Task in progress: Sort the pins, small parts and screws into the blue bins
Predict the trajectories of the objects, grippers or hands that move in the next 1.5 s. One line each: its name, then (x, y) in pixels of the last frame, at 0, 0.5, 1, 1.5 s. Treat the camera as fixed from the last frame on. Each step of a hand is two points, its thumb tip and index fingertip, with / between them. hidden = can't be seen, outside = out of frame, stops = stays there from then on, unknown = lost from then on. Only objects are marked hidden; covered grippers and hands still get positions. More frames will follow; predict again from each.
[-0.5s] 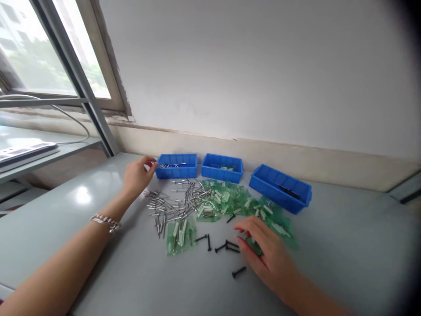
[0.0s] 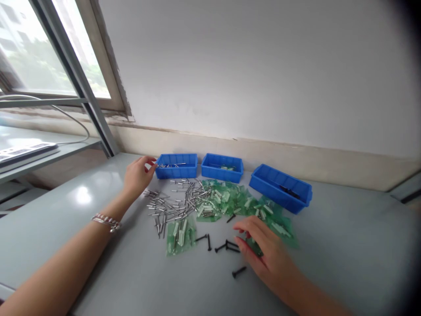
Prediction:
left hand: (156, 165)/(156, 162) (154, 164)/(154, 161) (177, 183)/(179, 184) (190, 211)/(187, 212)

